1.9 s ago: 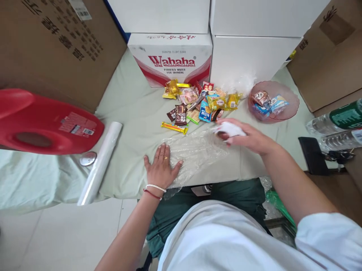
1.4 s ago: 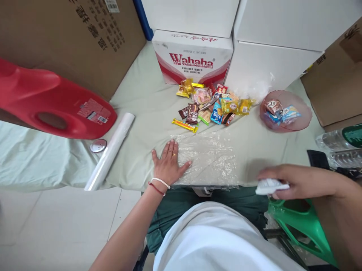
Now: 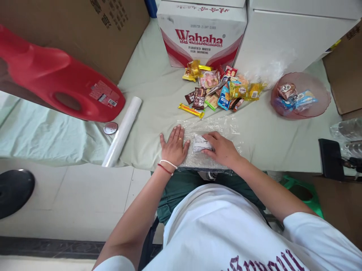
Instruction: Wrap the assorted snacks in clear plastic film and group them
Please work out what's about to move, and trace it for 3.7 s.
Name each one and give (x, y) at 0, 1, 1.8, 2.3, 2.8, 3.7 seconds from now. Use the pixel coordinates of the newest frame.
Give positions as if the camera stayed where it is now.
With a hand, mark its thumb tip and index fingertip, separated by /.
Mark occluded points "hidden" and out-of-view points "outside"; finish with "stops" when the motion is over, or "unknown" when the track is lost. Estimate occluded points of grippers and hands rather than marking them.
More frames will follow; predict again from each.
clear plastic film sheet: (209, 145) (206, 145) (202, 137) (203, 139) (205, 142) (212, 144)
left hand: (188, 141)/(184, 128) (187, 169)/(189, 158) (184, 151)/(186, 144) (194, 150)/(199, 149) (186, 142)/(181, 140) (207, 155)/(210, 142)
right hand: (203, 151)/(202, 137) (226, 156)/(220, 157) (204, 128)/(203, 115) (208, 148)/(199, 146) (205, 153)/(198, 152) (228, 142)/(227, 140)

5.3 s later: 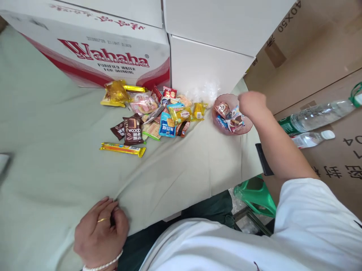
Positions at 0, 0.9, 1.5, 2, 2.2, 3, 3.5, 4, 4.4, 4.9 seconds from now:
clear plastic film sheet: hidden (184, 159) (166, 188) (178, 201) (178, 200) (178, 204) (176, 216) (149, 195) (155, 198) (152, 191)
left hand: (121, 214)/(124, 198) (120, 213)/(120, 211) (157, 199)/(151, 193) (169, 206)/(162, 181) (175, 212)/(172, 198) (166, 242)/(162, 234) (160, 208)/(167, 204) (143, 202)/(150, 204) (107, 197)/(115, 201) (89, 199)/(87, 202)

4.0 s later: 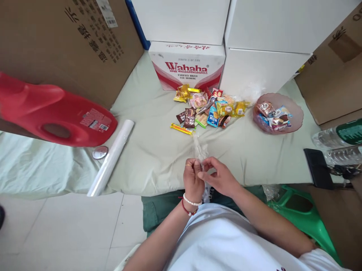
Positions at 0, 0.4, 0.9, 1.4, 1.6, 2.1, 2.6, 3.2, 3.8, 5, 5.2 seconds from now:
clear plastic film sheet: (201, 154) (202, 161) (198, 159) (206, 161) (202, 162) stops
brown cocoa snack packets: (187, 117) (187, 117) (187, 117) (187, 117) (187, 117) (187, 117) (187, 117) (183, 115) (184, 108) (214, 145) (212, 141)
left hand: (196, 158)/(197, 164) (176, 150)/(178, 157) (164, 151)/(162, 153) (188, 159)/(182, 147) (187, 160)/(181, 147) (183, 161)/(179, 146) unknown
right hand: (204, 166)/(206, 165) (222, 149)/(225, 152) (224, 140)/(225, 142) (228, 139)/(229, 142) (222, 161)/(224, 156) (220, 115)/(217, 110) (208, 109)/(206, 108) (188, 116)/(185, 112) (185, 122)/(189, 116) (218, 151)/(216, 140) (214, 149)/(212, 136)

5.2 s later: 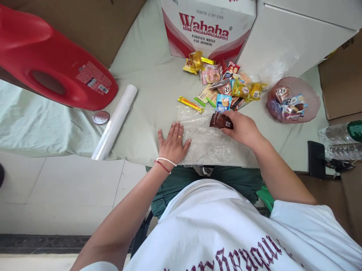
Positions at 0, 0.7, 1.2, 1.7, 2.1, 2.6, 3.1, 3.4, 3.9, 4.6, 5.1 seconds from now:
clear plastic film sheet: (209, 140) (209, 140) (204, 137) (202, 138) (201, 137) (200, 133) (201, 131) (202, 135) (186, 133) (207, 136) (192, 133)
brown cocoa snack packets: (221, 121) (205, 136) (206, 138) (200, 137) (201, 137) (200, 136) (201, 135) (202, 135) (192, 133) (198, 134) (191, 133)
left hand: (189, 140)/(184, 124) (177, 143)/(175, 127) (179, 153)/(182, 154) (177, 158)/(182, 158) (175, 153)/(180, 152) (175, 131)/(174, 135) (193, 148)/(199, 138) (197, 139)/(202, 133) (164, 123)/(165, 126) (205, 149)/(210, 136) (202, 152)/(207, 146)
right hand: (222, 130)/(222, 116) (218, 160)/(216, 145) (227, 150)/(221, 147) (205, 142)/(201, 130) (210, 159)/(207, 137) (225, 130)/(221, 129) (207, 117)/(208, 106) (203, 123)/(199, 122) (202, 143)/(194, 142) (222, 140)/(220, 132) (197, 132)/(193, 131)

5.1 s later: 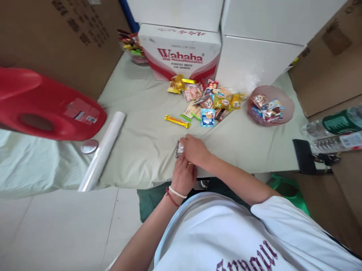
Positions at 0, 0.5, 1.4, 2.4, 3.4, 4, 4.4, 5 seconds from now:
clear plastic film sheet: (181, 148) (181, 144) (266, 106) stops
brown cocoa snack packets: (181, 148) (180, 144) (266, 106) stops
clear bowl of assorted snacks: (135, 48) (135, 48) (135, 48) (137, 72) (161, 92) stops
clear plastic film sheet: hidden hidden hidden hidden (268, 70) (212, 139) (213, 156) (206, 147)
left hand: (193, 165)/(198, 159) (160, 165)/(164, 161) (145, 94)/(145, 90) (144, 96)/(143, 89) (176, 168)/(179, 164) (207, 148)/(204, 146) (195, 146)/(193, 143) (198, 146)/(191, 150)
right hand: (185, 146)/(182, 146) (180, 149)/(184, 144) (258, 130)/(260, 117) (251, 148)/(249, 146) (284, 58)/(279, 56) (219, 147)/(220, 152) (223, 153)/(221, 154) (223, 152)/(216, 151)

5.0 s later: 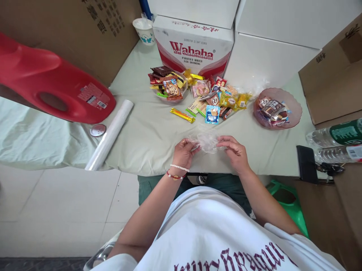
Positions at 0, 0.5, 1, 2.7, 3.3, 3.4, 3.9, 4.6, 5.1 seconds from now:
clear plastic film sheet: (207, 142) (205, 140) (214, 125) (194, 147) (196, 146) (196, 147) (202, 147) stops
left hand: (199, 140)/(192, 144) (202, 152)/(198, 154) (185, 150)/(180, 151) (167, 136)/(166, 139) (174, 137)/(176, 139) (170, 134)/(174, 139) (182, 141)/(181, 134) (183, 150)/(181, 137) (182, 150)/(180, 137)
right hand: (223, 148)/(217, 147) (221, 136)/(217, 137) (226, 131)/(227, 132) (210, 133)/(211, 135) (215, 132)/(215, 134) (218, 132)/(217, 134) (221, 135)/(220, 137) (204, 108)/(200, 108) (200, 107)/(191, 104)

